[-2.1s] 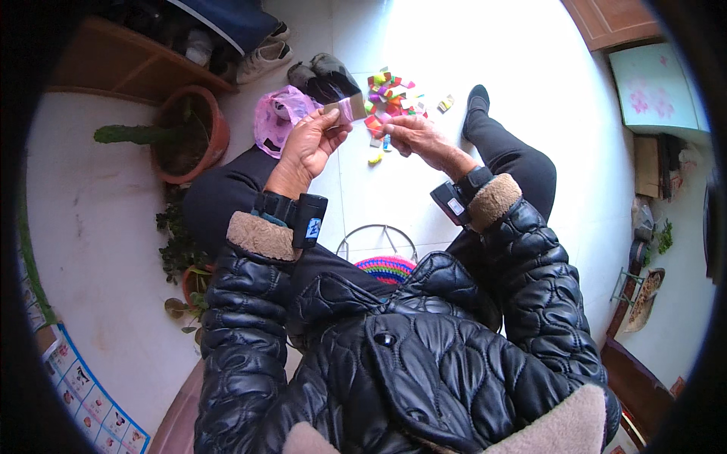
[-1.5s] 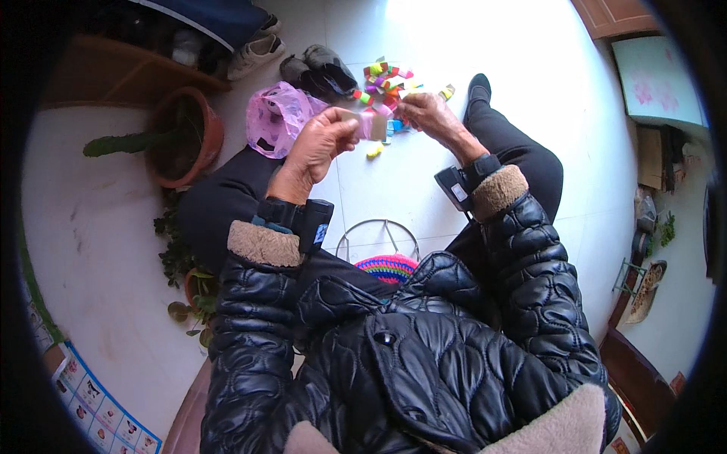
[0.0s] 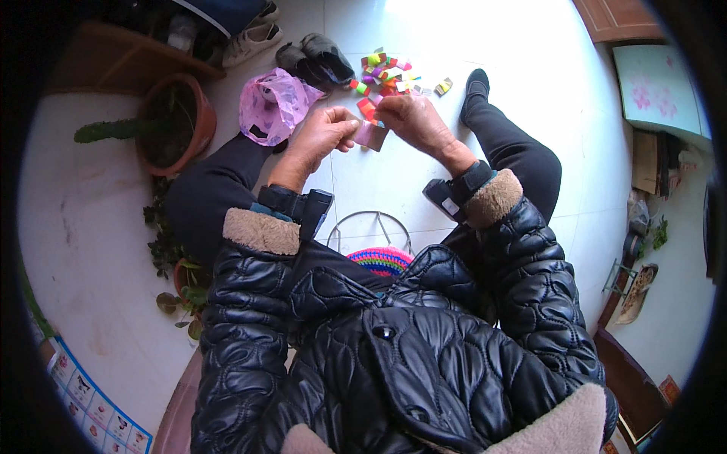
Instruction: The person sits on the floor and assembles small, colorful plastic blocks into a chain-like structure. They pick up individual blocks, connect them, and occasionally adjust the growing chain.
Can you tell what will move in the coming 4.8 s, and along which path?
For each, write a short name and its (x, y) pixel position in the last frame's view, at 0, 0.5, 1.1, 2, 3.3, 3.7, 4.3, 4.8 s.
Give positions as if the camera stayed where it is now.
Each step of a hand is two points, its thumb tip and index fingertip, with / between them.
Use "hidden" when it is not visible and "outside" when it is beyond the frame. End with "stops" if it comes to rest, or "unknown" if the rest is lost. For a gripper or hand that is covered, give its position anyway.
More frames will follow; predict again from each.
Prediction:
brown card with pink thread: (368, 135) (353, 102) (356, 116) (271, 104) hidden hidden hidden hidden
small yellow thread bundle: (366, 144) (366, 144) (366, 144) (366, 144) (357, 128) (287, 110) hidden hidden
left hand: (359, 120)/(358, 124) (333, 102)/(336, 102) (348, 108)/(349, 113) (298, 95)/(303, 90) (327, 113)/(330, 110) (309, 126)/(309, 123) (327, 124)/(331, 122) (333, 124)/(337, 122)
right hand: (378, 116)/(381, 115) (362, 128)/(366, 130) (371, 119)/(374, 117) (308, 108)/(309, 109) (360, 132)/(356, 135) (297, 114)/(298, 118) (397, 124)/(399, 124) (373, 122)/(380, 115)

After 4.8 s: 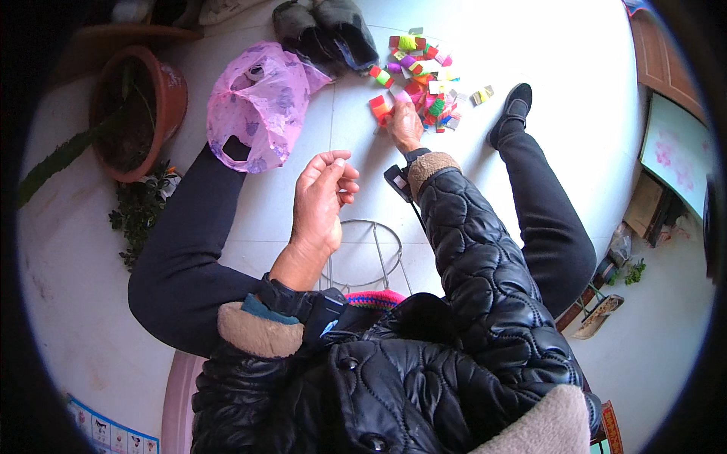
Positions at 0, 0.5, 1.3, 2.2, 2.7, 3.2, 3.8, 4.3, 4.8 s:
red card with orange thread: (379, 109) (345, 124) (250, 122) stops
card with blue thread: hidden hidden hidden (405, 123) (373, 141) (367, 152) (379, 161) (399, 182) (394, 184)
left hand: (341, 162)/(347, 157) (343, 154)/(339, 145) (306, 148)/(312, 146) (379, 155)/(382, 153) (373, 143)/(372, 136) (360, 154)/(366, 148) (379, 177)/(383, 163) (395, 201)/(399, 185) (397, 201)/(397, 191)
right hand: (385, 115)/(395, 108) (366, 121)/(361, 125) (353, 97)/(350, 95) (413, 130)/(416, 125) (383, 142)/(384, 142) (395, 173)/(384, 141) (437, 183)/(424, 181) (438, 172)/(431, 174) (430, 179)/(428, 162)

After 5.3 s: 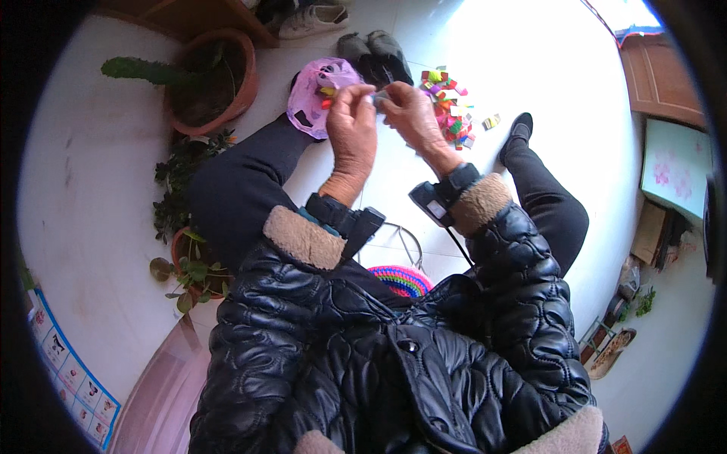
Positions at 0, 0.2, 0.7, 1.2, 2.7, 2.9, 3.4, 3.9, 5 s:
card with blue thread: (378, 100) (361, 98) (323, 96) hidden hidden hidden hidden hidden hidden
small blue card with pale thread: (424, 146) (424, 146) (424, 146) (424, 146) (323, 96) hidden hidden hidden hidden
grey card with yellow-orange thread: (414, 138) (414, 138) (414, 138) (414, 138) (414, 138) (414, 138) (414, 140) (400, 140) (387, 135)
left hand: (368, 100)/(373, 93) (351, 104)/(352, 96) (405, 155)/(407, 151) (407, 156)/(410, 154) (316, 105)/(325, 105) (368, 121)/(377, 119) (393, 144)/(397, 142) (396, 140)/(394, 136) (383, 124)/(391, 132)
right hand: (380, 101)/(382, 98) (351, 100)/(350, 91) (433, 146)/(434, 147) (421, 150)/(427, 154) (429, 146)/(425, 148) (426, 148)/(424, 151) (411, 145)/(421, 150) (405, 146)/(406, 146) (399, 132)/(396, 125)

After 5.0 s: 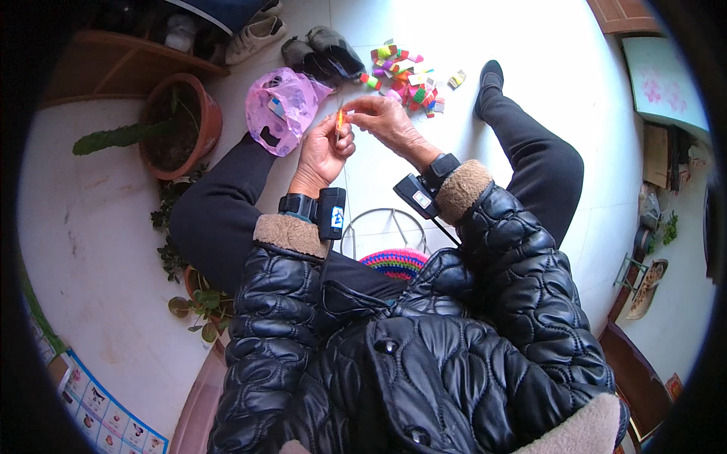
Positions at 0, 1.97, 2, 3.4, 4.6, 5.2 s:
red card with green thread: (419, 96) (419, 96) (419, 96) (376, 121) (388, 124) (394, 137)
left hand: (333, 113)/(343, 118) (374, 135)/(380, 133) (375, 137)/(381, 135) (378, 119)/(382, 123) (388, 129)/(388, 123) (392, 141)/(395, 136)
right hand: (349, 116)/(346, 110) (422, 110)/(425, 113) (419, 109)/(423, 113) (414, 116)/(407, 123) (408, 112)/(407, 111) (407, 123)/(406, 128)

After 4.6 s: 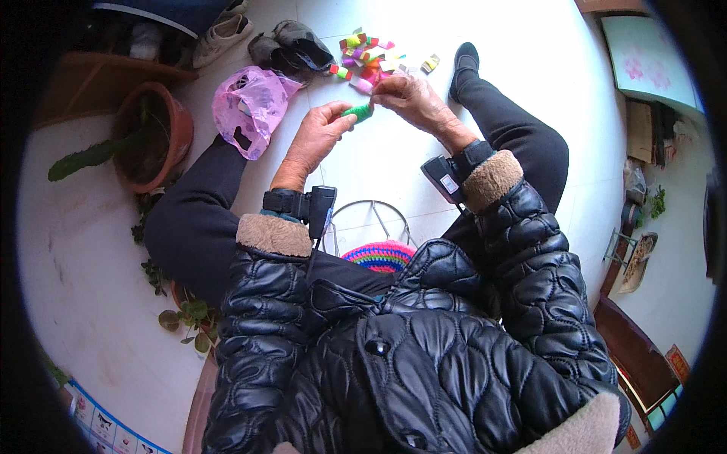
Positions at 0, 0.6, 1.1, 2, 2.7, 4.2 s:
small card with peach thread: hidden hidden hidden hidden (404, 92) (333, 115)
left hand: (355, 117)/(356, 112) (360, 130)/(364, 124) (348, 117)/(353, 111) (272, 114)/(273, 107) (344, 125)/(351, 123) (314, 109)/(319, 108)
right hand: (375, 98)/(374, 98) (374, 110)/(374, 115) (370, 126)/(370, 131) (378, 111)/(375, 116) (403, 98)/(405, 97) (353, 111)/(353, 114)

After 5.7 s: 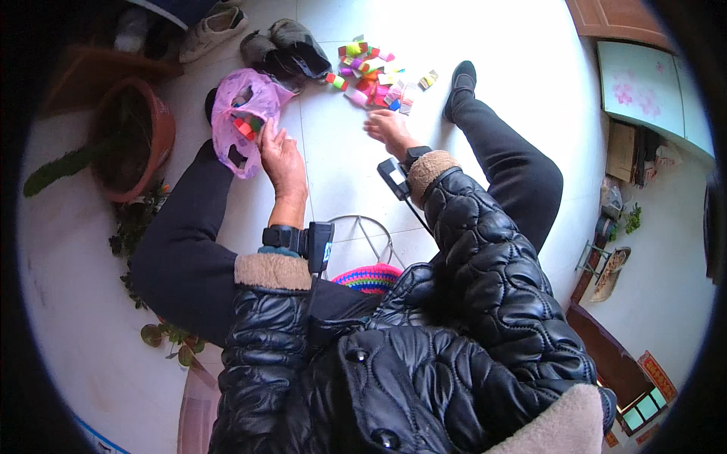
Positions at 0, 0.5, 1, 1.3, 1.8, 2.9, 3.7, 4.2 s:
long card with pale pink thread: hidden (409, 99) (409, 96) (358, 97) (345, 142) (310, 129) (330, 137) (328, 119)
left hand: (289, 136)/(278, 118) (339, 147)/(343, 143) (347, 140)/(352, 136) (342, 121)/(341, 118) (332, 129)/(334, 129) (290, 123)/(294, 123) (312, 125)/(316, 127) (308, 121)/(311, 122)
right hand: (371, 115)/(368, 115) (404, 106)/(417, 107) (409, 101)/(405, 104) (375, 109)/(369, 113) (388, 129)/(384, 137) (441, 87)/(427, 87) (462, 83)/(445, 80) (369, 202)/(368, 210)

